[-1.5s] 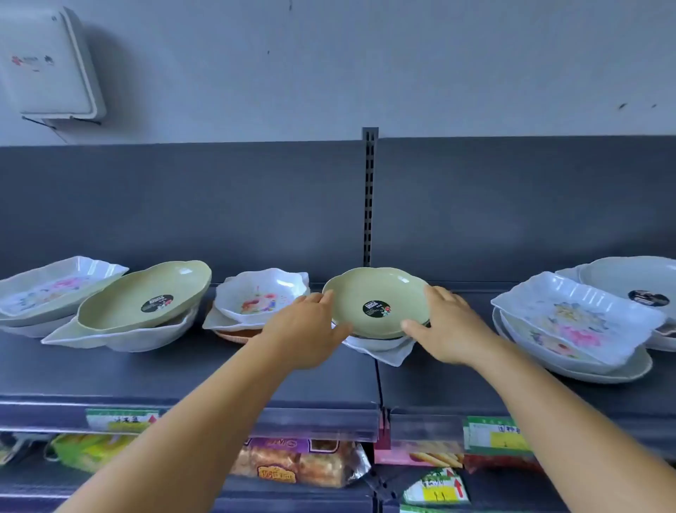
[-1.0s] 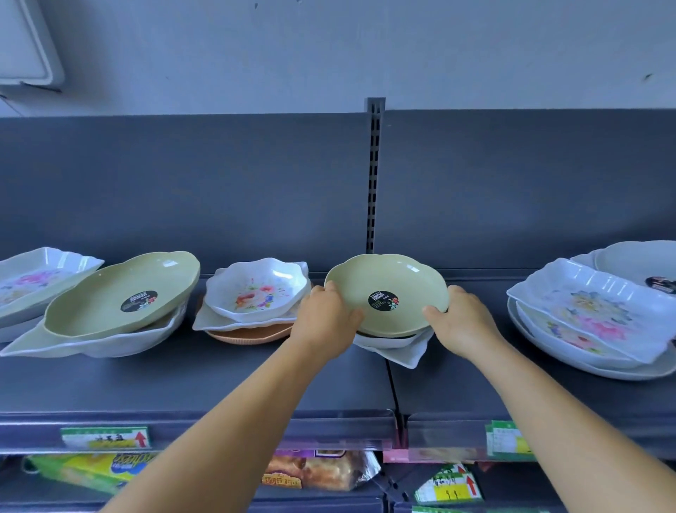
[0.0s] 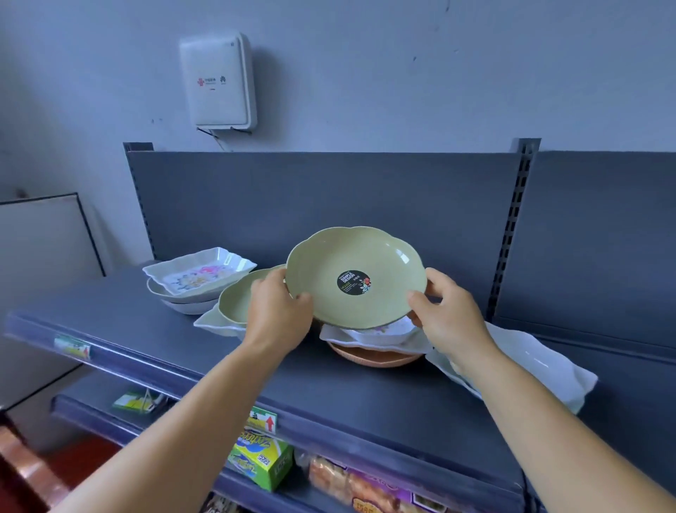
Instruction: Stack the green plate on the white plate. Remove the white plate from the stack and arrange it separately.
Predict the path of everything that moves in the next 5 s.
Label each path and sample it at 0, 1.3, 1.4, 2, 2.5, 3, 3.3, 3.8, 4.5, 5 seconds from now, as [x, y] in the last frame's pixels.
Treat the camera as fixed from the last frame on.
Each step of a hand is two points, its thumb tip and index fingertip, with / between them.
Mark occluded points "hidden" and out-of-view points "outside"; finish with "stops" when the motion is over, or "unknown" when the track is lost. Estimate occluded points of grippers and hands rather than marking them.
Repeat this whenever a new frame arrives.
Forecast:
green round plate: [356, 276] [268, 291] stops
white scalloped floral bowl: [523, 365] [523, 365] [523, 365] [523, 365] [514, 367] [525, 368] [505, 377] [502, 384] [498, 384] [486, 375]
white square floral plate: [565, 402] [565, 402] [565, 402] [565, 402] [546, 417] [614, 404] [620, 403] [623, 403] [626, 400] [621, 404]
left hand: [297, 296]/[306, 286] [276, 304]/[277, 293] [302, 318]/[299, 305] [452, 365]/[454, 344] [462, 379]/[477, 385] [448, 407]/[472, 407] [429, 412]/[451, 416] [428, 424]/[449, 426] [410, 420]/[437, 420] [422, 430]/[437, 409]
right hand: [415, 296]/[409, 296] [320, 310]/[331, 295] [336, 316]/[347, 304] [516, 389]/[526, 365] [560, 427]/[560, 425] outside/[666, 450] outside [624, 443]/[609, 444] outside [585, 439]/[586, 404]

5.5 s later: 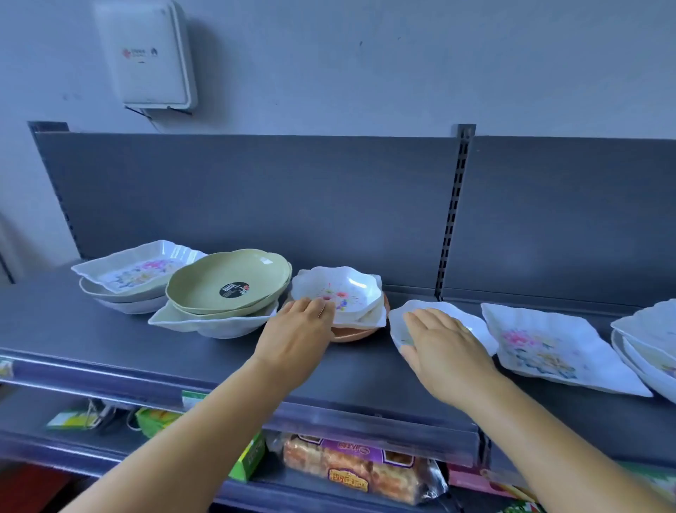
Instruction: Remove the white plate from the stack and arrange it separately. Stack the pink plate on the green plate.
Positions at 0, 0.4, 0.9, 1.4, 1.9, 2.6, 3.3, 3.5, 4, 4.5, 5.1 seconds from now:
white scalloped floral bowl: [337, 292] [337, 292] [337, 290] [351, 269] [332, 267] [331, 269] [442, 302] [450, 314] [437, 330] stops
white square floral plate: [362, 320] [362, 320] [362, 320] [362, 320] [351, 316] [383, 306] [545, 321] [563, 332] [554, 347] [530, 335] [530, 335]
left hand: [318, 345]/[322, 313] [295, 322]/[307, 309] [316, 308]/[315, 314] [319, 284]/[312, 275] [285, 282]/[294, 274] [277, 278]/[291, 268] [380, 307]/[403, 306] [387, 316]/[409, 319] [386, 313]/[383, 327] [422, 329]/[394, 324] [311, 317]/[299, 298]
right hand: [401, 338]/[404, 319] [378, 304]/[380, 309] [370, 296]/[387, 302] [387, 293]/[395, 305] [377, 308]/[389, 315] [418, 308]/[408, 317] [619, 352]/[601, 371] [663, 372]/[654, 391] [646, 377]/[658, 398] [549, 363]/[551, 335] [371, 332]/[375, 323]

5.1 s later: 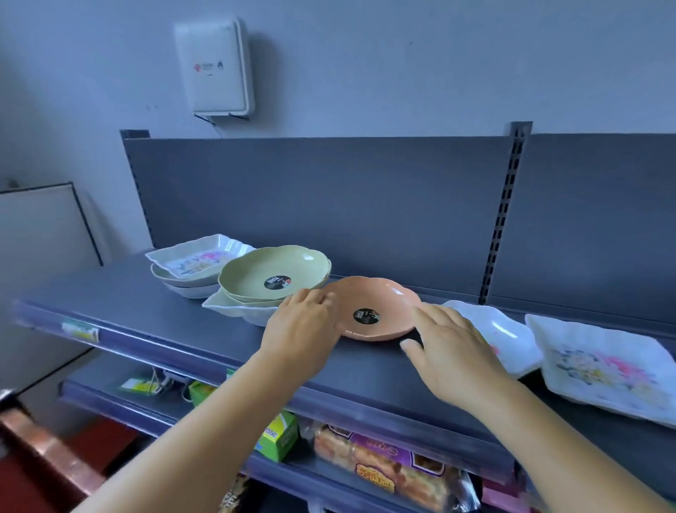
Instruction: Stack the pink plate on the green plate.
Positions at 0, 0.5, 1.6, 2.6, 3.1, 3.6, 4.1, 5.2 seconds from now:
green round plate: [275, 273] [275, 273] [281, 275] [285, 309] [339, 289] [406, 328] [368, 344] [350, 338]
green round plate: [264, 303] [264, 303] [282, 306] [283, 313] [337, 293] [405, 334] [368, 350] [348, 343]
pink round plate: [370, 308] [370, 308] [389, 264] [273, 271] [332, 243] [405, 287] [368, 305] [365, 307]
left hand: [346, 312]/[335, 294] [240, 282]/[239, 274] [211, 281]/[209, 281] [228, 280]/[223, 291] [277, 254]/[283, 260] [363, 304]/[352, 321] [326, 324]/[331, 328] [294, 330]/[281, 306]
right hand: [403, 332]/[409, 323] [353, 322]/[369, 329] [432, 298]/[444, 288] [336, 277]/[334, 291] [400, 253]/[396, 263] [476, 285]/[476, 299] [434, 308]/[437, 309] [347, 319]/[350, 302]

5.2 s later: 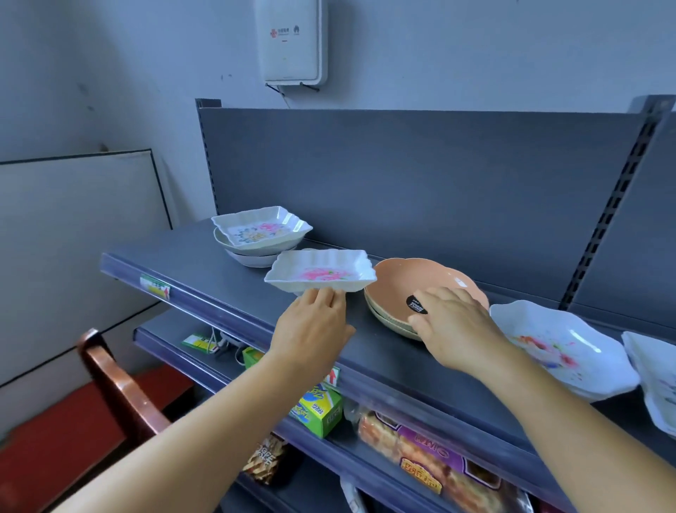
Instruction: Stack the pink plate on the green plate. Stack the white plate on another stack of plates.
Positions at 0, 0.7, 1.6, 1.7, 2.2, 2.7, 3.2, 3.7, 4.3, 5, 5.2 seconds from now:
white square plate with pink roses: [321, 271] [305, 265] [252, 229] [252, 229] [259, 227] [353, 233] [487, 262] [520, 282] outside outside outside
white scalloped floral bowl: [327, 301] [327, 301] [315, 279] [321, 280] [313, 277] [405, 290] [564, 333] [552, 346] [552, 340] stops
left hand: [355, 313]/[342, 286] [268, 268]/[264, 289] [205, 240]/[202, 249] [204, 242]/[200, 250] [201, 235]/[204, 251] [281, 240]/[283, 253] [397, 262]/[399, 280] [436, 278]/[439, 294] [640, 340]/[624, 363] [671, 415]/[660, 424] [648, 402]/[651, 395]
right hand: [412, 309]/[415, 291] [367, 268]/[367, 288] [324, 282]/[323, 304] [324, 282]/[330, 301] [338, 288]/[337, 290] [450, 312]/[442, 309] [641, 383]/[615, 384] [627, 368]/[630, 398] outside outside outside

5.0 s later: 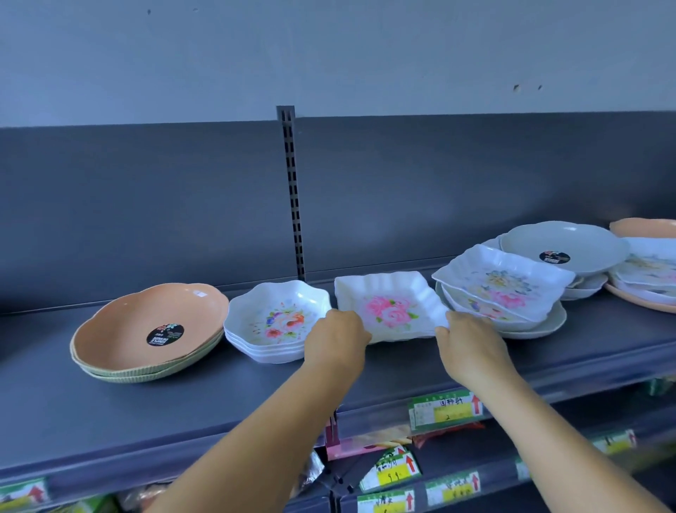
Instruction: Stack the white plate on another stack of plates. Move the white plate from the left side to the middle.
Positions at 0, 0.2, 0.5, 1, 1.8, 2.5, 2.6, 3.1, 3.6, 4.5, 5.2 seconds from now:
white square floral plate: outside outside outside outside outside outside outside outside [86, 287] [216, 274] [399, 277]
pale grey round plate: outside outside outside outside outside outside outside outside [124, 309] [149, 329] [149, 329]
left hand: [350, 333]/[348, 342] [335, 332]/[338, 325] [277, 327]/[273, 301] [1, 366]/outside outside outside outside outside outside [95, 307]/[79, 331] [340, 314]/[334, 324]
right hand: [446, 322]/[447, 336] [415, 321]/[420, 302] [323, 324]/[332, 289] [57, 361]/[88, 327] outside outside outside outside [140, 328]/[129, 328] [259, 295]/[239, 282] [465, 308]/[459, 323]

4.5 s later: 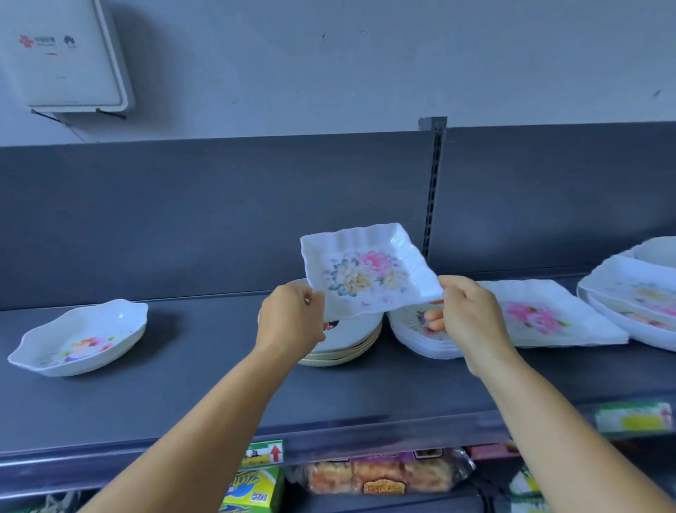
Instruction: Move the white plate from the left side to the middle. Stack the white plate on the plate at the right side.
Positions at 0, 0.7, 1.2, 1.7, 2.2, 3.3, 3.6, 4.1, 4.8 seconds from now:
white square floral plate: [368, 272] [539, 284] [525, 312] [532, 309] stops
white scalloped floral bowl: [81, 338] [81, 338] [81, 338] [81, 338] [81, 338] [81, 335] [109, 311] [256, 282] [446, 295]
left hand: [310, 295]/[310, 314] [514, 315]/[520, 325] [512, 323]/[507, 328] [463, 329]/[465, 309] [272, 327]/[262, 297] [43, 350]/[30, 360] [76, 332]/[66, 331] [228, 296]/[213, 292] [439, 313]/[411, 300]
right hand: [453, 292]/[431, 279] [652, 318]/[644, 333] [627, 325]/[618, 337] [533, 321]/[533, 288] [317, 330]/[320, 295] [130, 337]/[142, 345] [150, 320]/[166, 323] [294, 298]/[307, 293] [481, 310]/[494, 320]

